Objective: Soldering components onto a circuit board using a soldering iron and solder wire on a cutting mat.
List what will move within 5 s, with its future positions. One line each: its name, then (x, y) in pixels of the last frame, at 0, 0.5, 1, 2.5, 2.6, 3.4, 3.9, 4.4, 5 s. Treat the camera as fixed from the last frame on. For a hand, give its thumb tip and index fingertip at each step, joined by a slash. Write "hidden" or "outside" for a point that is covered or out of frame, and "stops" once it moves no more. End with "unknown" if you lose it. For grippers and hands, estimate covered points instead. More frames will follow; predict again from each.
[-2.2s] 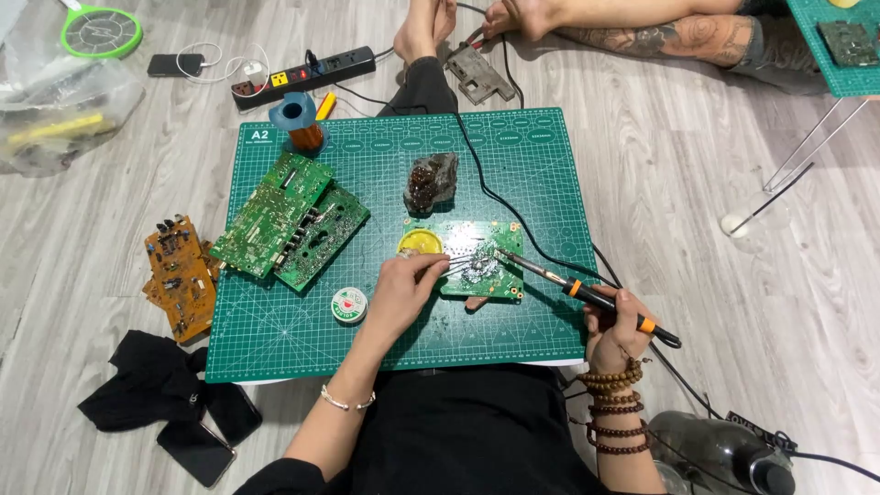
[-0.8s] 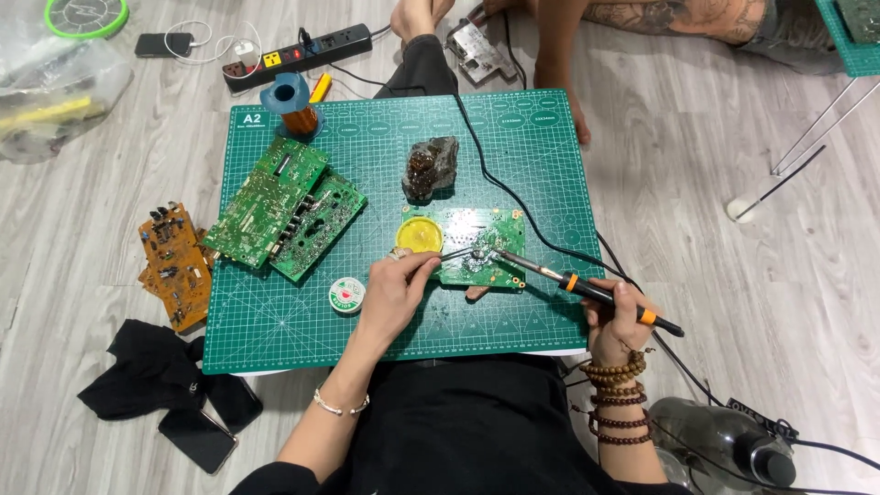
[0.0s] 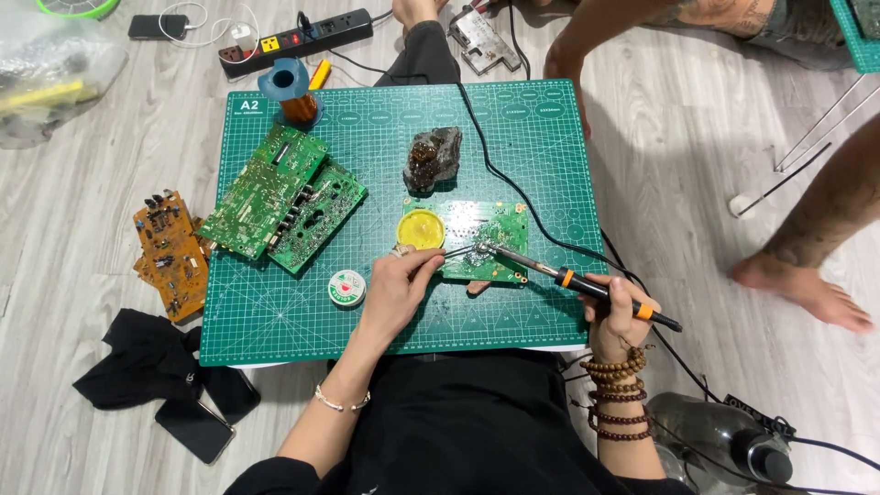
black and orange soldering iron: (586, 286) (590, 284) (586, 286) (583, 294) (583, 294) (587, 303) stops
thin black tweezers: (452, 253) (452, 255) (453, 256) (453, 264) (453, 265) (456, 270) stops
left hand: (438, 259)/(445, 258) (438, 260)/(445, 259) (439, 261)/(446, 259) (438, 269)/(446, 267) (439, 272)/(446, 268) (443, 277)/(450, 270) stops
right hand: (618, 277)/(590, 274) (625, 278)/(597, 274) (619, 278)/(592, 277) (620, 287)/(594, 286) (620, 288)/(594, 288) (625, 292)/(601, 293) (626, 295)/(603, 297) stops

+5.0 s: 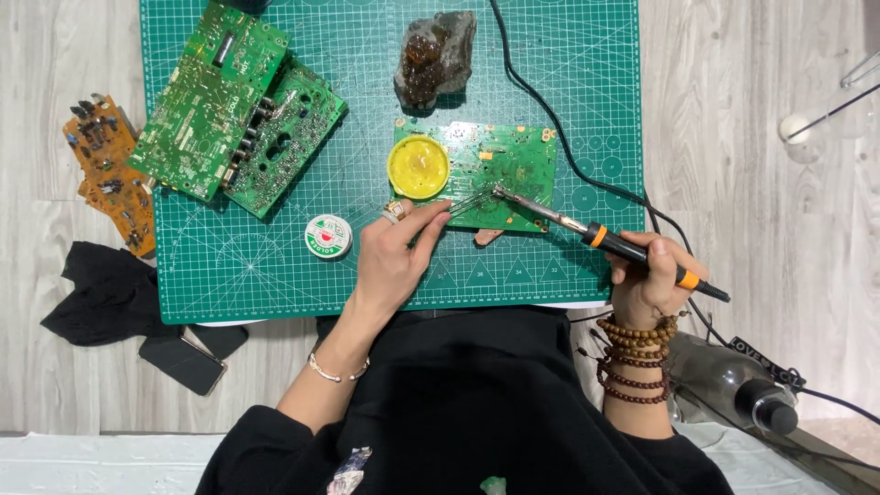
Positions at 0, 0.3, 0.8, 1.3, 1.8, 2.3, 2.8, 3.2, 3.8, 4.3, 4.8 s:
right hand: (659, 241)/(629, 236) (662, 239)/(632, 235) (660, 240)/(629, 236) (666, 238)/(636, 238) (675, 242)/(645, 238) (675, 242)/(645, 240) (677, 245)/(658, 249) (674, 245)/(643, 245) (675, 247)/(650, 248) (670, 241)/(641, 239) (662, 241)/(630, 235)

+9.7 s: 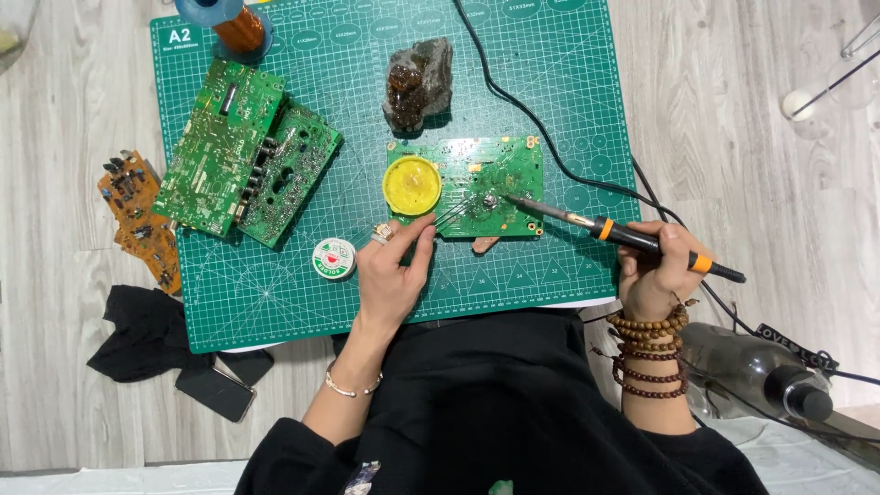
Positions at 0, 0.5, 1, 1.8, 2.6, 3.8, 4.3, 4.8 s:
black and orange soldering iron: (624, 235) (623, 235) (622, 236) (605, 247) (561, 282) stops
right hand: (672, 227)/(644, 232) (674, 226)/(641, 229) (672, 229)/(642, 232) (648, 250)/(616, 234) (583, 299)/(570, 276) (587, 311)/(573, 288) stops

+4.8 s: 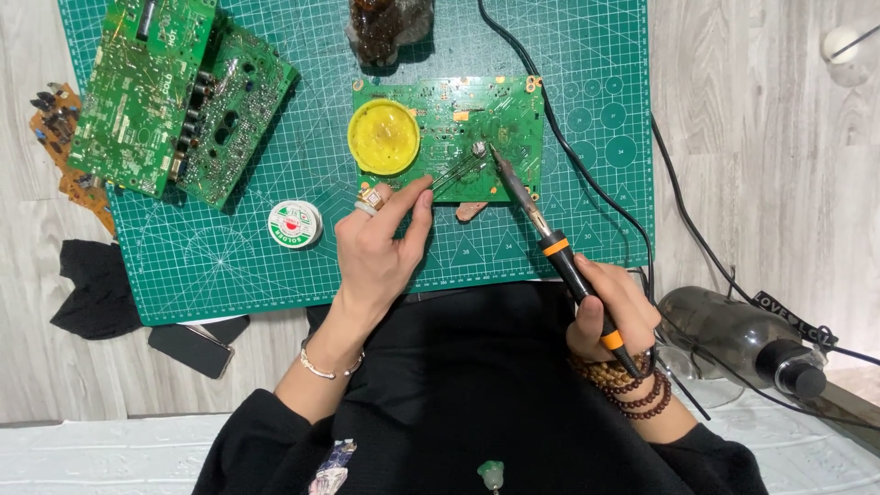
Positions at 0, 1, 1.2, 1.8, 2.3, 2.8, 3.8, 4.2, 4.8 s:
black and orange soldering iron: (565, 264) (584, 276) (593, 275) (627, 254) (628, 257) (633, 229) (624, 183) stops
thin black tweezers: (443, 177) (448, 173) (448, 173) (453, 170) (436, 164) (439, 160) (445, 167) stops
left hand: (429, 193)/(436, 181) (427, 190)/(435, 178) (431, 189)/(436, 178) (438, 175)/(439, 158) (410, 168)/(410, 154) (420, 165)/(419, 154) (427, 170)/(425, 157) stops
right hand: (594, 291)/(575, 260) (618, 302)/(594, 278) (634, 301)/(606, 271) (670, 274)/(638, 243) (670, 275)/(638, 245) (689, 225)/(643, 217) (688, 158)/(639, 173) (693, 159)/(643, 174) (702, 159)/(650, 172)

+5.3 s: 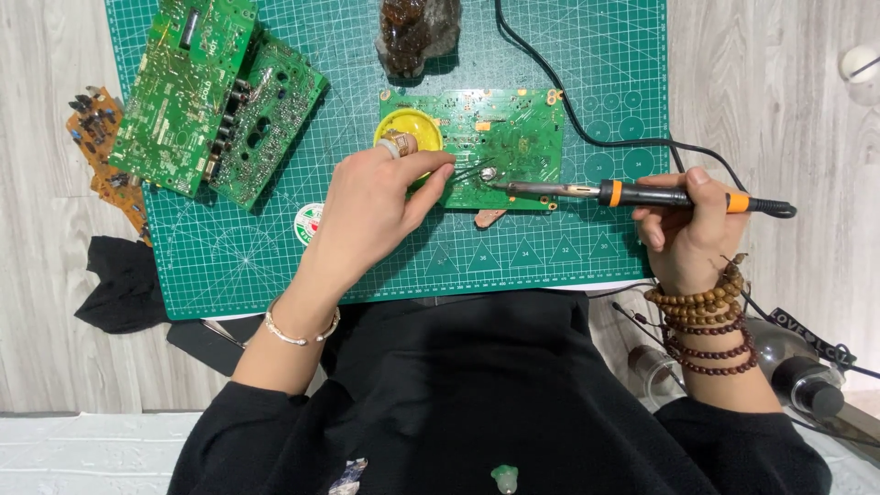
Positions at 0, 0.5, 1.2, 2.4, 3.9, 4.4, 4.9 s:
black and orange soldering iron: (637, 195) (646, 197) (659, 194) (670, 203) (618, 261) (599, 269) (630, 234)
thin black tweezers: (462, 170) (462, 169) (463, 171) (453, 180) (441, 182) (442, 202) (414, 261)
left hand: (446, 172)/(442, 161) (446, 170)/(444, 159) (446, 172)/(444, 160) (434, 185)/(433, 175) (422, 189)/(422, 177) (426, 227)/(434, 206) (404, 280)/(418, 261)
right hand: (704, 169)/(654, 184) (719, 172)/(668, 184) (733, 173)/(680, 183) (741, 185)/(686, 194) (666, 278)/(641, 260) (641, 316)/(617, 274) (671, 278)/(653, 235)

